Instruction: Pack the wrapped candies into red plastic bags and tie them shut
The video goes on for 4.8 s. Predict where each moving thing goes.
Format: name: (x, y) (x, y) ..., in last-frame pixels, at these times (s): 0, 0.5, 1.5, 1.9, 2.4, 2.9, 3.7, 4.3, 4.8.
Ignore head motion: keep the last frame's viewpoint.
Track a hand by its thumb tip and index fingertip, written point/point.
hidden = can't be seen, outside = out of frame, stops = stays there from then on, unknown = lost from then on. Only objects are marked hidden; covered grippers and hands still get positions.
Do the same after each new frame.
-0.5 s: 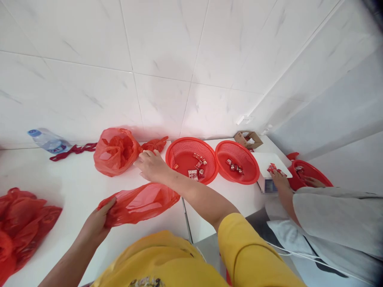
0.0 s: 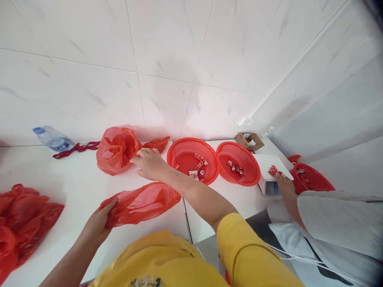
red plastic bag: (142, 203) (144, 204) (144, 206) (145, 206) (143, 207) (143, 209) (142, 211) (140, 216) (139, 219)
left hand: (120, 199)/(121, 198) (121, 200)/(121, 199) (119, 202)/(122, 201) (121, 201)/(123, 200) (120, 203)/(122, 201) (119, 204)/(121, 203) (117, 208)/(120, 205) (111, 212)/(118, 214) (109, 215)/(117, 217)
right hand: (139, 167)/(133, 164) (135, 167)/(131, 158) (133, 156)/(132, 148) (142, 144)/(142, 145) (158, 134)/(159, 139) (179, 129)/(179, 135) (194, 119)/(194, 123) (191, 116)/(192, 116) (192, 121)/(187, 120)

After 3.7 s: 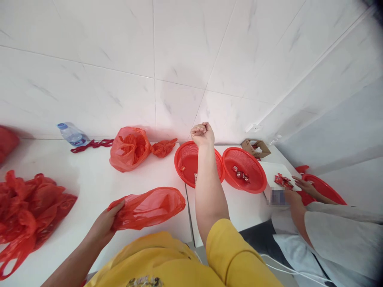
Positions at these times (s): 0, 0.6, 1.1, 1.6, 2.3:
red plastic bag: (150, 208) (147, 213) (147, 216) (146, 216) (140, 216)
left hand: (128, 202)/(130, 200) (121, 206)/(128, 208) (120, 209)/(127, 211) (125, 211)/(126, 210) (124, 210)/(125, 210)
right hand: (204, 123)/(205, 127) (202, 120)/(203, 120) (202, 125)/(197, 124) (175, 133)/(173, 138) (144, 172)/(143, 175)

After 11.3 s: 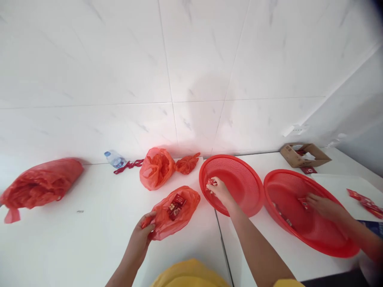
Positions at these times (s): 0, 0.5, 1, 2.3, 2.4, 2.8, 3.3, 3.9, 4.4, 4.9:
red plastic bag: (174, 212) (168, 217) (164, 220) (150, 256) (153, 259) (156, 277) (166, 268) (170, 262) (170, 262) (171, 252)
handful of small wrapped candies: (211, 184) (171, 215) hidden hidden hidden hidden hidden hidden hidden hidden
left hand: (158, 222)/(155, 214) (155, 226)/(153, 218) (148, 230)/(143, 218) (130, 238)/(132, 223) (135, 238)/(137, 223) (161, 247)/(166, 232) (169, 243)/(173, 248) (168, 243)/(170, 242) (168, 250)/(170, 248) (165, 269)/(165, 235)
right hand: (207, 186)/(208, 184) (173, 210)/(174, 202) (188, 203)/(189, 200) (195, 211)/(193, 217) (192, 211)/(186, 211) (158, 244)/(168, 255) (172, 232)/(168, 242) (177, 236)/(173, 233) (175, 234)/(174, 234) (189, 239)/(192, 217)

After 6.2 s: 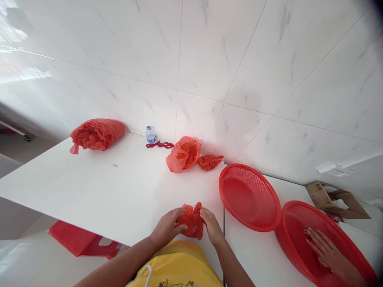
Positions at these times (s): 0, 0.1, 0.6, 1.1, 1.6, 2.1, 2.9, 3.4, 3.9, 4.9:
red plastic bag: (191, 222) (191, 222) (191, 222) (190, 222) (141, 191) (111, 184) stops
red bag stuffed with spare bags: (184, 155) (184, 155) (184, 155) (184, 155) (184, 155) (183, 154) (172, 183) (179, 205) (181, 184) (171, 156)
red plastic bag: hidden hidden hidden hidden hidden hidden hidden (175, 191) (200, 196) (191, 202)
left hand: (182, 228)/(186, 213) (183, 229)/(187, 214) (178, 218)/(182, 209) (179, 229)/(185, 207) (127, 195)/(134, 191) (171, 173)/(173, 165) (170, 200)/(170, 196) (164, 219)/(168, 196) (168, 174)/(171, 171) (188, 196)/(190, 195)
right hand: (201, 209)/(196, 214) (198, 209)/(197, 215) (204, 208)/(205, 212) (198, 214)/(193, 214) (200, 221)/(199, 222) (194, 226)/(195, 229) (184, 174)/(182, 170) (184, 192)/(182, 185) (224, 190)/(224, 181) (193, 210)/(196, 199)

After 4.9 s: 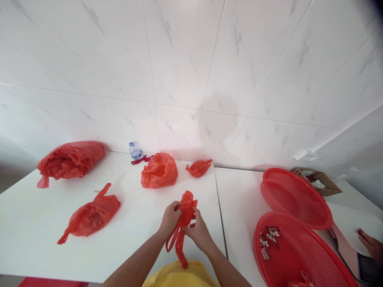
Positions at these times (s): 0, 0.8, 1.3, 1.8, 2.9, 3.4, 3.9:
red plastic bag: (186, 215) (190, 207) (195, 217) (195, 215) (193, 211) (193, 212) (198, 213)
handful of red wrapped candies: (301, 281) (301, 281) (301, 281) (301, 281) hidden (284, 274) (275, 233)
left hand: (181, 210)/(183, 208) (164, 209)/(166, 207) (186, 210)/(184, 215) (178, 202)/(175, 206) (178, 203)/(176, 206) (178, 204)/(176, 205) (181, 204)/(177, 205)
right hand: (189, 224)/(191, 211) (217, 212)/(211, 210) (191, 212)/(186, 210) (199, 222)/(203, 220) unknown

